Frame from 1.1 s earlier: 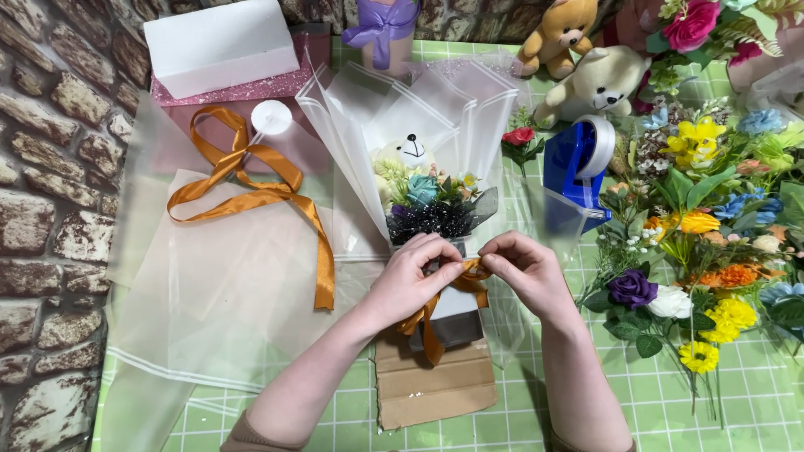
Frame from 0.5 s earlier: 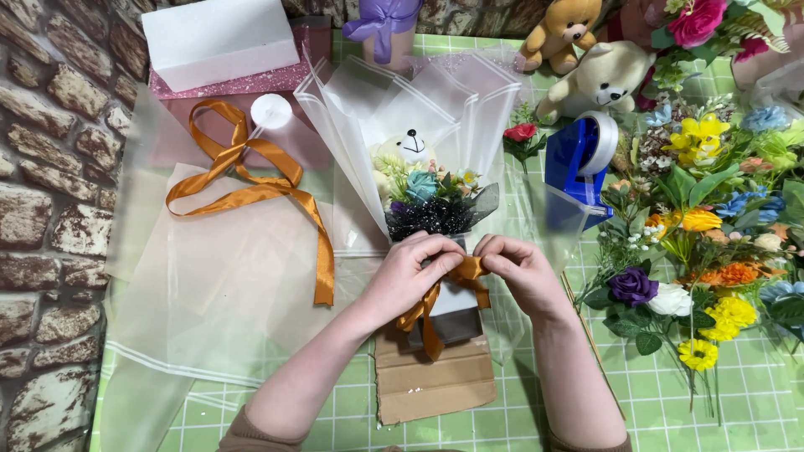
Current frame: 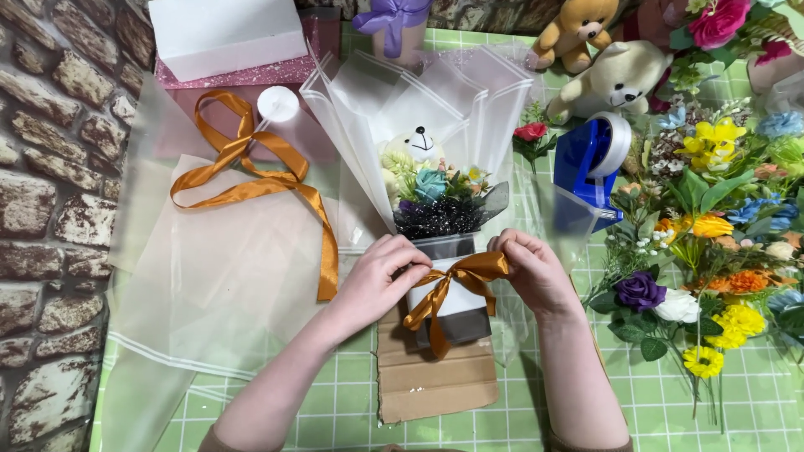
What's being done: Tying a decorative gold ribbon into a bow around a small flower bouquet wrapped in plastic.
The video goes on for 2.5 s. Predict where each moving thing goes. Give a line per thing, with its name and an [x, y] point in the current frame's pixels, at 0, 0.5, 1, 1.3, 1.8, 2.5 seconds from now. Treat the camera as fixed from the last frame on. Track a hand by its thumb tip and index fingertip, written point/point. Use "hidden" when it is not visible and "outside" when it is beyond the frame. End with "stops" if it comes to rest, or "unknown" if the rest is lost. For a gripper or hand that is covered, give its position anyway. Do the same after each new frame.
left hand: [426, 268]/[428, 268] [419, 323]/[407, 306] [394, 256]/[398, 265] [401, 260]/[399, 273] stops
right hand: [506, 242]/[501, 255] [505, 246]/[500, 252] [487, 250]/[489, 265] [480, 249]/[486, 267] [484, 235]/[488, 256] [483, 234]/[490, 254]

